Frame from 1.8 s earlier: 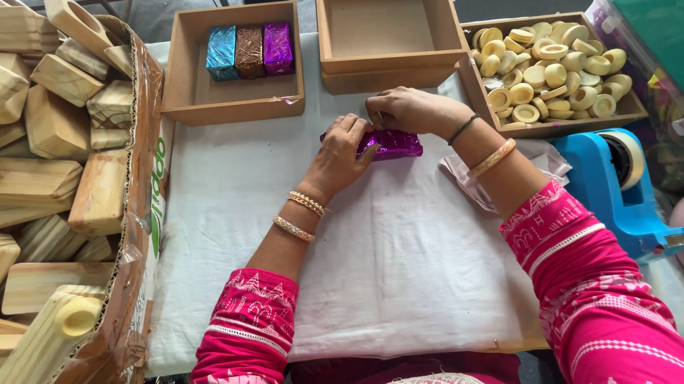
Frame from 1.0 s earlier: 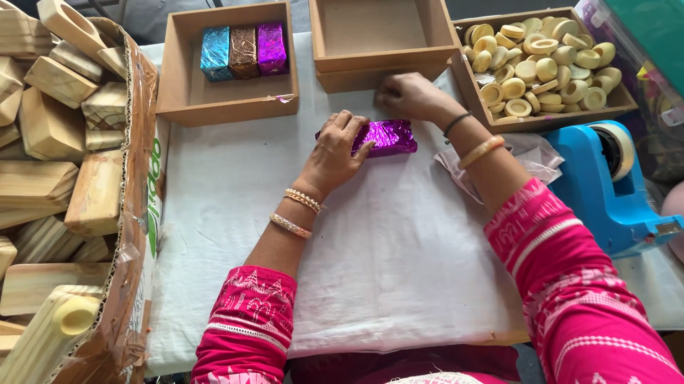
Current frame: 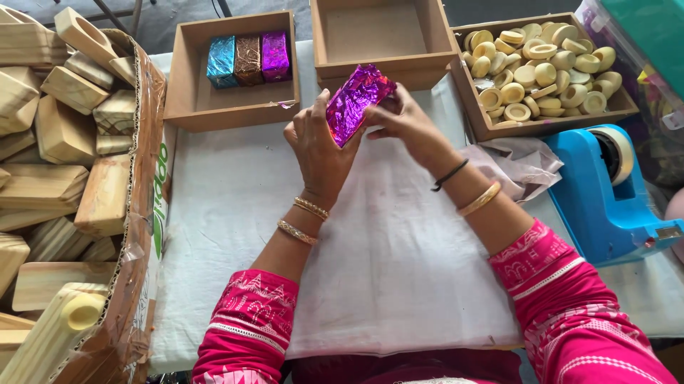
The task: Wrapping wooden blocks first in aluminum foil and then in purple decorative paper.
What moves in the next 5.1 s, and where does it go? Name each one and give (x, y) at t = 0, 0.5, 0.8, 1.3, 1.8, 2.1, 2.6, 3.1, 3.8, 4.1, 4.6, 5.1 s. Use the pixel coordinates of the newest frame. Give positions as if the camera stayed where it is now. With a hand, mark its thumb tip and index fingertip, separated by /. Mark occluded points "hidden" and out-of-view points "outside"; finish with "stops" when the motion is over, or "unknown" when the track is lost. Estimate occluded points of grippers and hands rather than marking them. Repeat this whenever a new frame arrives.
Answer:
block wrapped in shiny purple paper: (357, 105) (362, 123) (358, 130) stops
left hand: (368, 128)/(326, 90) (370, 126)/(352, 105) (353, 122)/(351, 113) (352, 111)/(348, 110) (361, 121)/(345, 102) (357, 119)/(341, 110) (349, 112)/(335, 110) (360, 128)/(337, 104) (352, 119)/(337, 98) (348, 114)/(337, 99) (343, 121)/(334, 120) (343, 126)/(331, 119)
right hand: (369, 107)/(372, 86) (368, 139)/(363, 102) (364, 129)/(359, 105) (359, 112)/(363, 92) (363, 110)/(366, 89) (364, 108)/(367, 89) (351, 131)/(356, 100) (353, 116)/(359, 101) (364, 119)/(361, 101) (356, 131)/(351, 110) (356, 125)/(353, 106) (357, 126)/(352, 98)

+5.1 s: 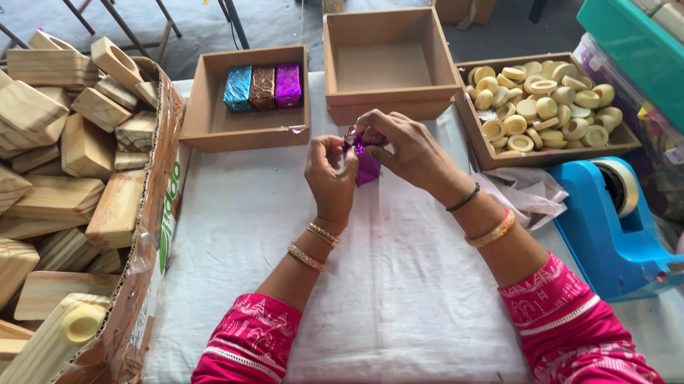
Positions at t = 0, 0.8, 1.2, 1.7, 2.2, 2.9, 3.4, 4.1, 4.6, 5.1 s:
left hand: (352, 150)/(341, 144) (364, 153)/(364, 136) (364, 156)/(367, 135) (360, 149)/(365, 134) (356, 143)/(365, 126) (354, 147)/(367, 130) (355, 146)/(364, 129) (355, 148)/(365, 127) (355, 152)/(365, 129) (355, 157)/(364, 133)
right hand: (366, 151)/(362, 125) (374, 128)/(367, 103) (371, 124)/(368, 119) (373, 135)/(369, 129) (371, 150)/(366, 139) (455, 144)/(466, 130) (663, 238)/(671, 237) outside outside outside

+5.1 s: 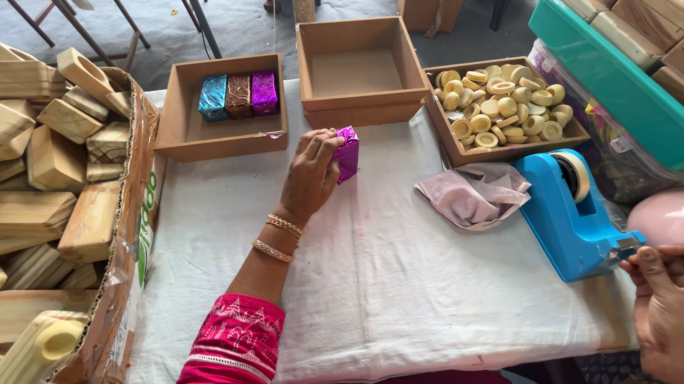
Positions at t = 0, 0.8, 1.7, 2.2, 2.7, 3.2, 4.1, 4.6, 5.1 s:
left hand: (333, 163)/(341, 140) (336, 166)/(342, 142) (342, 163)/(340, 142) (342, 166)/(340, 143) (339, 165)/(339, 144) (348, 155)/(330, 115) (365, 174)/(347, 133) (356, 169)/(333, 131) (355, 183)/(333, 118)
right hand: (645, 262)/(653, 264) (461, 195)/(465, 188) (340, 138)/(352, 127) (347, 139)/(355, 126) (355, 148)/(349, 132) (353, 163)/(340, 134) (351, 141)/(360, 107) (363, 175)/(347, 125) (354, 173)/(341, 120)

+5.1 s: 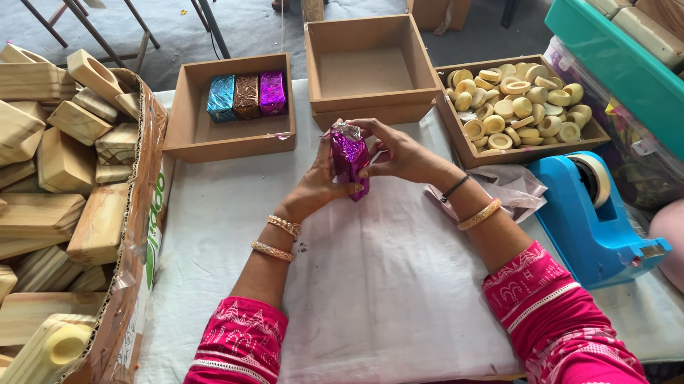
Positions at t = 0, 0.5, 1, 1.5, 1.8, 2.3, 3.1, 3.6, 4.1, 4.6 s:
block wrapped in shiny purple paper: (351, 161) (351, 164) (343, 158) (336, 153) (336, 154) (338, 155) (342, 161) stops
left hand: (363, 187)/(340, 122) (364, 191)/(340, 118) (366, 180)/(330, 117) (355, 167)/(318, 115) (355, 169)/(324, 116) (361, 172)/(330, 118) (341, 155)/(349, 136) (341, 148)/(347, 140) (339, 143)/(345, 140) (323, 149)/(322, 133)
right hand: (361, 177)/(348, 124) (361, 160)/(354, 144) (351, 140)/(355, 128) (361, 135)/(355, 141) (360, 135)/(353, 141) (338, 169)/(346, 128) (345, 142)/(354, 138) (351, 137)/(353, 122) (355, 141)/(350, 126) (348, 145)/(348, 129)

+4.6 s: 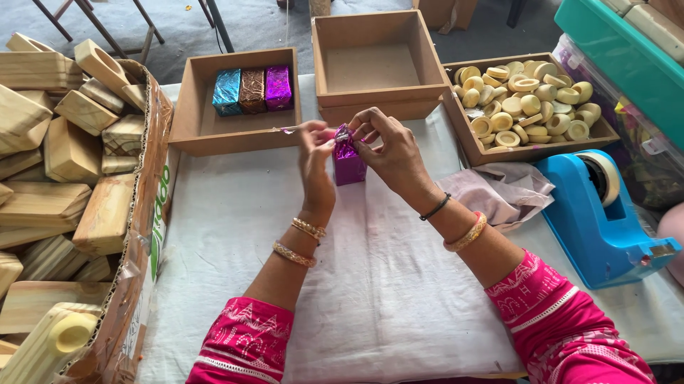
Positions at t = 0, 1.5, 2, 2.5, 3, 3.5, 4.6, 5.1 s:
left hand: (329, 146)/(329, 129) (356, 159)/(351, 142) (356, 162)/(350, 143) (355, 156)/(348, 142) (347, 153)/(335, 126) (344, 155)/(343, 138) (333, 163)/(332, 139) (330, 163)/(331, 139)
right hand: (355, 142)/(355, 126) (362, 122)/(352, 114) (352, 115)/(349, 115) (348, 135)/(344, 132) (350, 152)/(343, 141) (384, 109)/(380, 103) (620, 217)/(618, 219) (648, 220)/(646, 216)

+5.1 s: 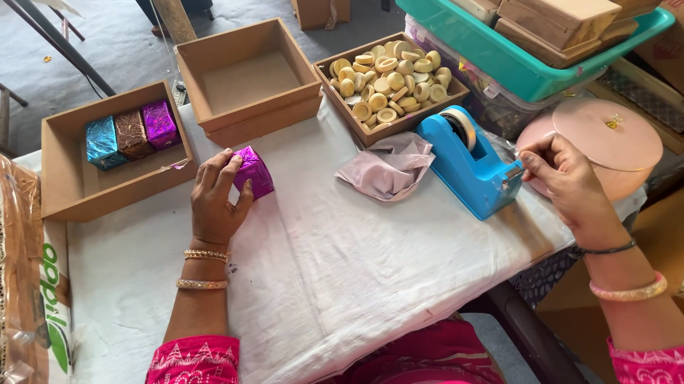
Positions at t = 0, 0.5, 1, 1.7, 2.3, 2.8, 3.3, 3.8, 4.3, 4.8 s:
block wrapped in shiny purple paper: (251, 173) (254, 172) (259, 171) (264, 174) (262, 173) (261, 172) (245, 162) (245, 157) (255, 173) (254, 176)
left hand: (246, 181)/(239, 157) (247, 180)/(240, 155) (252, 181)/(248, 155) (258, 174)/(247, 162) (258, 175)/(244, 155) (256, 172)/(248, 155) (238, 170)/(217, 147) (243, 176)/(224, 146) (252, 172)/(244, 163) (257, 191)/(247, 164)
right hand: (527, 156)/(526, 153) (527, 186)/(527, 184) (426, 198)/(430, 194) (253, 151)/(264, 149) (256, 158)/(267, 141) (265, 155)/(259, 143) (270, 145)/(262, 127) (264, 170)/(253, 139) (262, 175)/(250, 159) (271, 193)/(249, 160)

